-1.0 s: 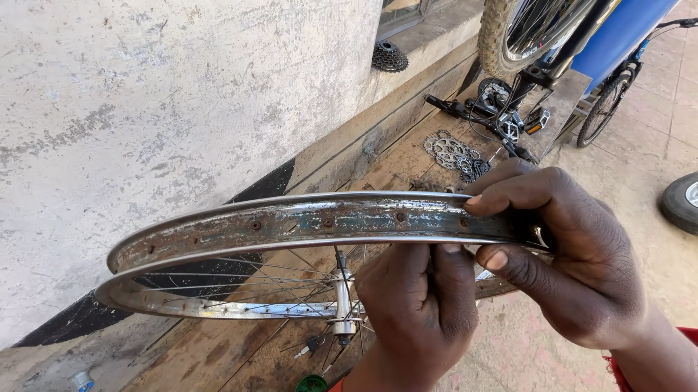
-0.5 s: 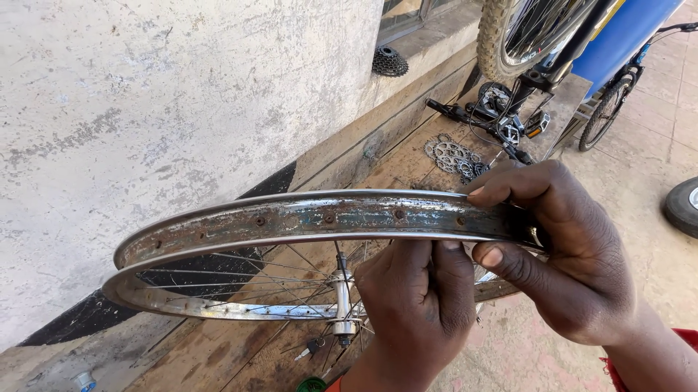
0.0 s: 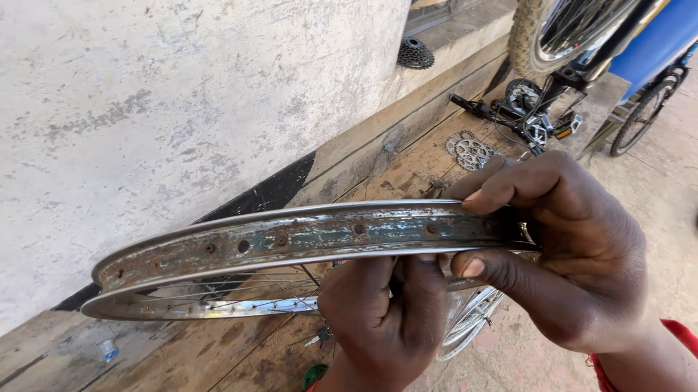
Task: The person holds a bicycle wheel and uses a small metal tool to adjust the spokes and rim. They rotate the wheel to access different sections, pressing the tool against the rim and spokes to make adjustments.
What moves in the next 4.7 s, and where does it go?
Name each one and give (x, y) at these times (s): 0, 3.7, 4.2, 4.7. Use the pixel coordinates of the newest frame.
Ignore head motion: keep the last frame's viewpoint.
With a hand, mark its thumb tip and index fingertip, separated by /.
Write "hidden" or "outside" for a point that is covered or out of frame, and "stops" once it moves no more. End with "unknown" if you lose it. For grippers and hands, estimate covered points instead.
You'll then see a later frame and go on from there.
metal spoked bicycle wheel without tire: (311, 261) outside outside outside
left hand: (412, 250)/(417, 276) (109, 352)/(159, 341) (131, 360)/(128, 355) (142, 359)/(199, 347)

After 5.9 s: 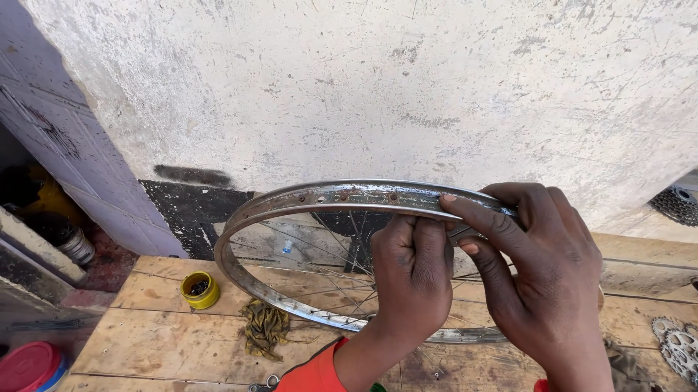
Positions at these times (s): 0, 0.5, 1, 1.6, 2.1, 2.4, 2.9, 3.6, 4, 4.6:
metal spoked bicycle wheel without tire: (406, 261) (408, 263) (419, 253) (414, 238) (407, 238) (410, 237) (408, 232) (389, 229) (389, 234) (385, 234)
left hand: (434, 211)/(448, 244) (437, 212)/(457, 234) (444, 241)/(445, 209) (399, 205)/(416, 183) (430, 162)/(452, 153) (456, 172)/(461, 156) (470, 164)/(499, 137) (437, 162)/(446, 156) (447, 168)/(447, 161) (447, 175)/(446, 160)
right hand: (465, 233)/(452, 194) (479, 223)/(449, 195) (487, 198)/(466, 169) (492, 183)/(476, 159) (442, 207)/(461, 153) (456, 191)/(469, 161) (470, 221)/(511, 186) (403, 301)/(399, 295) (400, 301)/(398, 299) (393, 320)/(399, 330)

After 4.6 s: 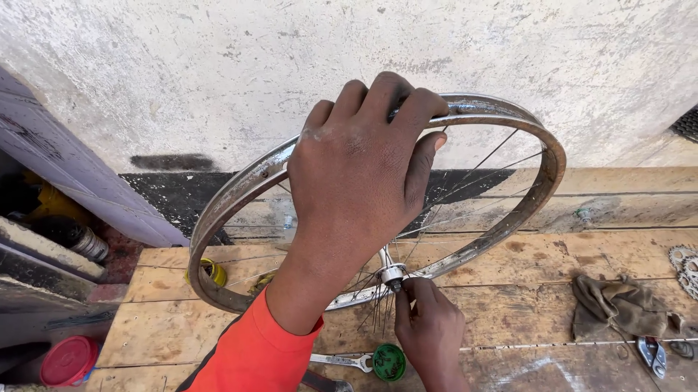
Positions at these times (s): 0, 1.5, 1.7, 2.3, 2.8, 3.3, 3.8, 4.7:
metal spoked bicycle wheel without tire: (380, 205) (397, 212) (398, 216) (402, 215) (400, 219) (396, 216) stops
left hand: (437, 131)/(435, 113) (470, 153)/(480, 134) (476, 185)/(480, 163) (461, 183)/(468, 176) (455, 191)/(465, 183) (451, 185)/(461, 181) (454, 183)/(465, 177) (456, 178)/(466, 173)
right hand: (401, 289)/(407, 299) (469, 242)/(451, 233) (435, 241)/(423, 247) (416, 275)/(433, 287) (407, 277)/(421, 289) (415, 262)/(427, 266) (425, 253)/(436, 249) (428, 255)/(437, 237)

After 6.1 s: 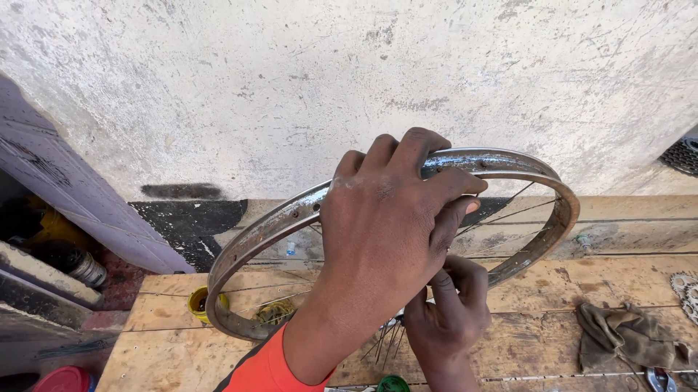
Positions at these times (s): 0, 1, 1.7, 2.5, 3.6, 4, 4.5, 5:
metal spoked bicycle wheel without tire: (393, 245) (398, 250) (395, 248) (403, 270) (410, 301) (398, 307) (376, 306) (391, 311)
left hand: (471, 198)/(466, 190) (451, 215)/(481, 198) (427, 191)/(418, 181) (457, 258)/(433, 240) (532, 284)/(493, 240) (526, 291)/(480, 257) (451, 305)/(417, 309) (480, 316)/(480, 288)
right hand: (429, 262)/(426, 261) (425, 281)/(434, 257) (446, 271)/(447, 270) (417, 295)/(412, 293) (485, 288)/(469, 288) (469, 293)/(475, 284) (441, 313)/(447, 289) (398, 391)/(395, 383)

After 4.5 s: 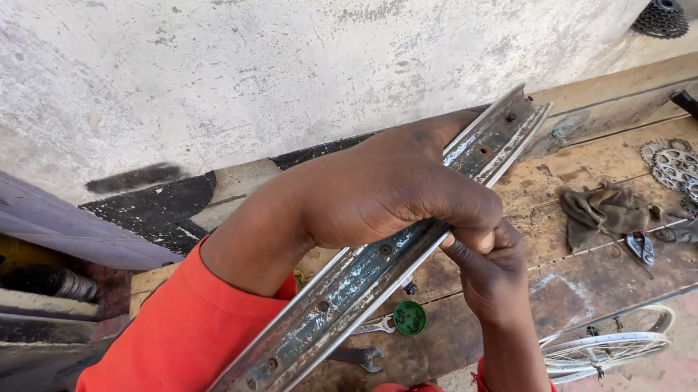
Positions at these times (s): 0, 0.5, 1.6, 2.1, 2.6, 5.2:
metal spoked bicycle wheel without tire: (382, 250) (404, 255) (394, 258) (402, 250) (446, 240) (411, 244)
left hand: (470, 232)/(433, 245) (506, 235)/(499, 204) (485, 239)/(499, 182) (479, 245)/(521, 97) (460, 325)/(526, 220) (472, 255)/(495, 254)
right hand: (446, 238)/(447, 213) (414, 317)/(410, 310) (415, 321)/(415, 323) unknown

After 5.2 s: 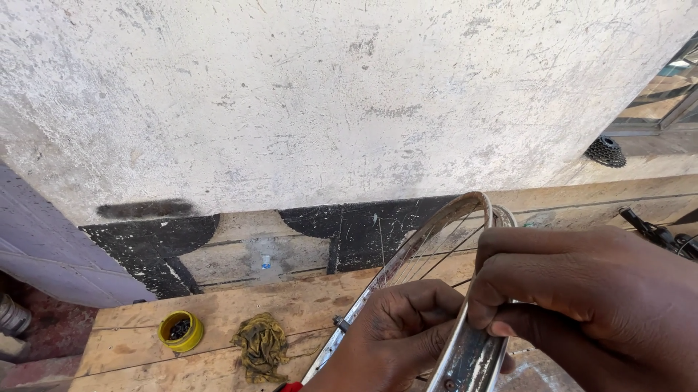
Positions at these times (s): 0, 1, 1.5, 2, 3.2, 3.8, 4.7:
metal spoked bicycle wheel without tire: (420, 305) (416, 309) (415, 306) (415, 307) (407, 298) (414, 298) (416, 302)
left hand: (472, 319)/(488, 322) (465, 324)/(475, 326) (461, 321)/(467, 324) (459, 321)/(461, 325) (447, 311)/(450, 317) (457, 323)/(454, 318) (463, 326)/(474, 316)

